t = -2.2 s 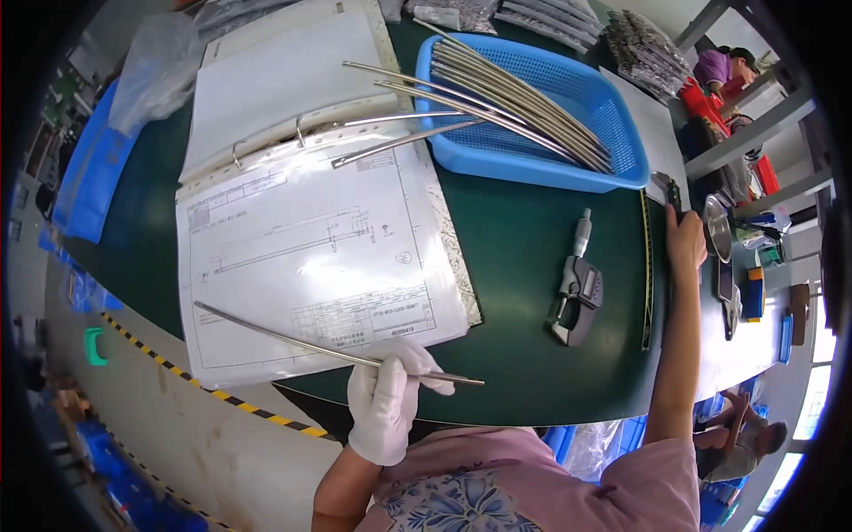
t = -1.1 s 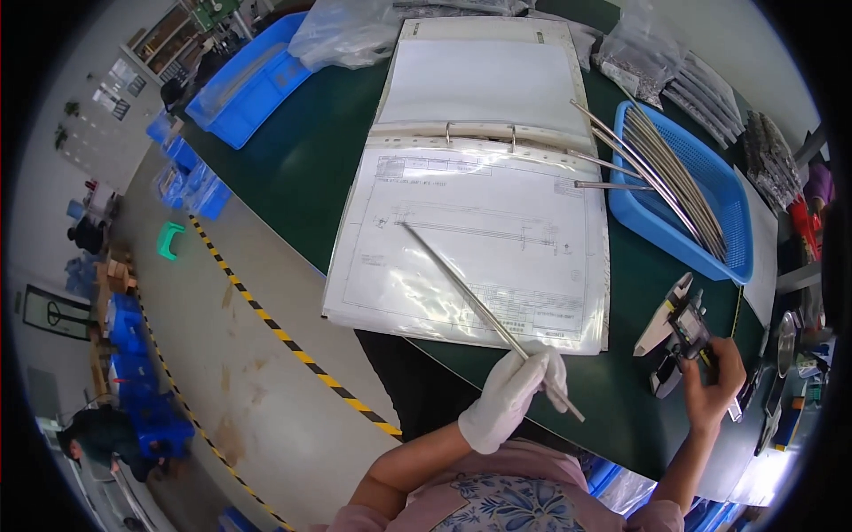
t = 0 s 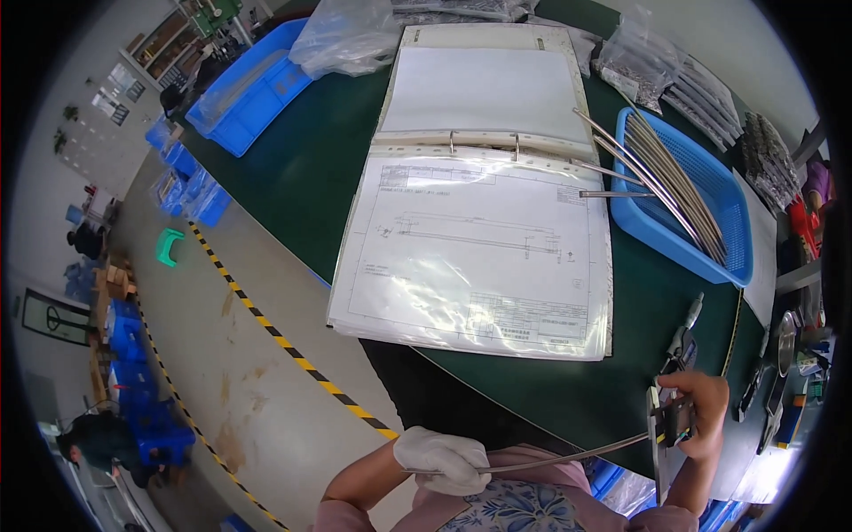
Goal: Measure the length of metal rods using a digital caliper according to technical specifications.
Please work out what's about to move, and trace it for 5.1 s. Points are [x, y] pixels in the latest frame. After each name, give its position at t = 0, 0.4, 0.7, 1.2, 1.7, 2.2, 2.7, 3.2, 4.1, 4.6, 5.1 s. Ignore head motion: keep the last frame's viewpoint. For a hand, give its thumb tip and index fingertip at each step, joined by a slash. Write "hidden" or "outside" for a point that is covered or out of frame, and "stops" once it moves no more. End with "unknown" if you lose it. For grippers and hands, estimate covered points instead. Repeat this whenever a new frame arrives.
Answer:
thin steel rod: [532, 464] [544, 449] [531, 426] [494, 340] [508, 350] [508, 349] [504, 350] [498, 350] stops
digital caliper: [674, 420] [661, 447] [677, 399] [616, 369] [656, 352] [690, 353] [700, 365] [678, 362] [662, 366] [664, 366] [657, 366]
left hand: [471, 484]/[438, 480] [471, 467]/[439, 469] [463, 391]/[527, 417] [548, 350]/[565, 355] [545, 360]/[551, 364] [554, 363]/[553, 360] [552, 361]/[554, 360] [550, 368]/[551, 363] [542, 366]/[536, 365] stops
right hand: [667, 420]/[666, 390] [668, 429]/[667, 408] [675, 408]/[674, 399] [633, 395]/[634, 388] [655, 376]/[697, 360] [680, 366]/[723, 317] [697, 378]/[748, 338] [669, 391]/[701, 355] [668, 390]/[688, 355] [668, 387]/[692, 356] unknown

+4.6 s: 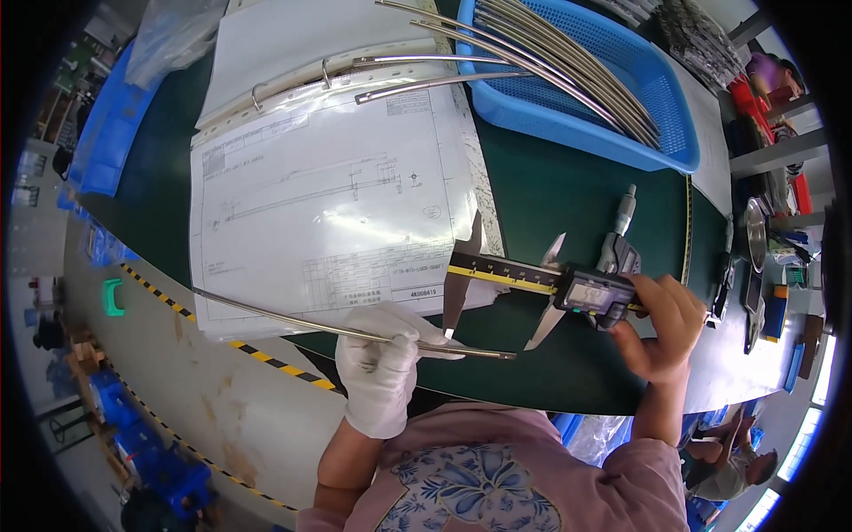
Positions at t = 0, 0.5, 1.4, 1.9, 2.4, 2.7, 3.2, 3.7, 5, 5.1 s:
digital caliper: [594, 294] [583, 296] [564, 299] [558, 300] [568, 296] [580, 298] [574, 292] [566, 296] [584, 292] [584, 291]
left hand: [407, 337]/[405, 333] [405, 334]/[402, 332] [397, 337]/[394, 337] [386, 339]/[388, 335] [398, 339]/[394, 333] [412, 339]/[409, 338] [401, 338]/[397, 332] [399, 336]/[399, 337] [431, 344]/[445, 345] [427, 342]/[445, 344]

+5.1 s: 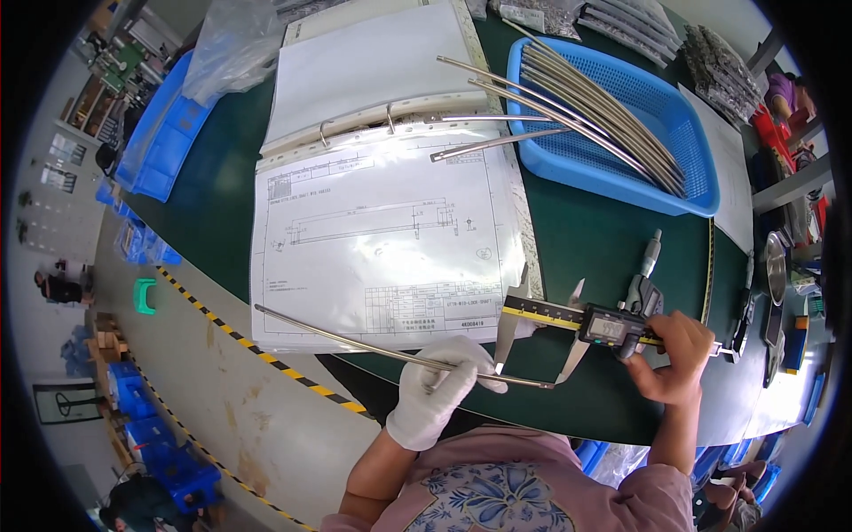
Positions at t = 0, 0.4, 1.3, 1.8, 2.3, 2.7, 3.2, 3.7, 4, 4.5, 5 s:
digital caliper: [611, 327] [611, 329] [611, 327] [610, 327] [613, 330] [595, 333] [593, 333] [607, 332] [599, 332] [594, 333] [591, 336]
left hand: [470, 367]/[486, 369] [460, 362]/[487, 369] [463, 360]/[488, 368] [463, 361]/[487, 369] [467, 362]/[490, 370] [450, 360]/[474, 372] [445, 361]/[468, 370] [462, 366]/[484, 372] [453, 363]/[476, 372] [447, 361]/[471, 370] [437, 359]/[459, 370]

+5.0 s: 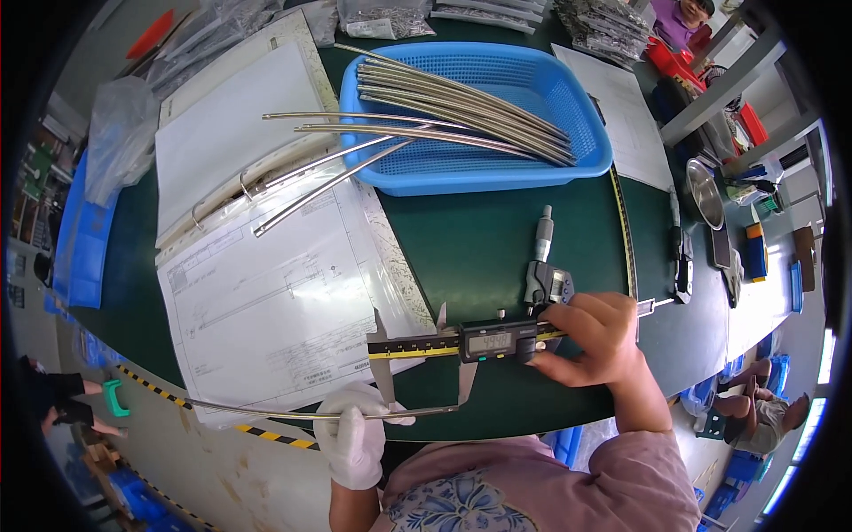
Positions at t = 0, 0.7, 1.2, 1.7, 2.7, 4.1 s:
digital caliper: [497, 340] [514, 333] [515, 333] [497, 342] stops
left hand: [345, 406]/[373, 409] [371, 407]/[394, 407] [370, 407]/[396, 407] [347, 407]/[375, 413] [343, 408]/[371, 410] [340, 409]/[369, 413]

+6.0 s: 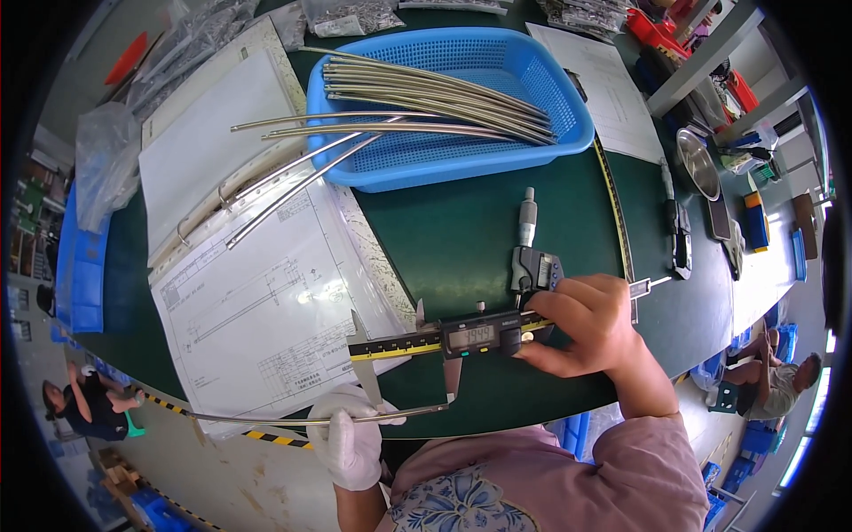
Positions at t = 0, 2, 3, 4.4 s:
digital caliper: [479, 334] [504, 322] [505, 321] [526, 299]
left hand: [329, 409]/[361, 413] [365, 408]/[387, 406] [359, 409]/[384, 406] unknown
right hand: [520, 345]/[542, 305] [529, 341]/[555, 303] [531, 339]/[553, 301] [543, 322]/[566, 285]

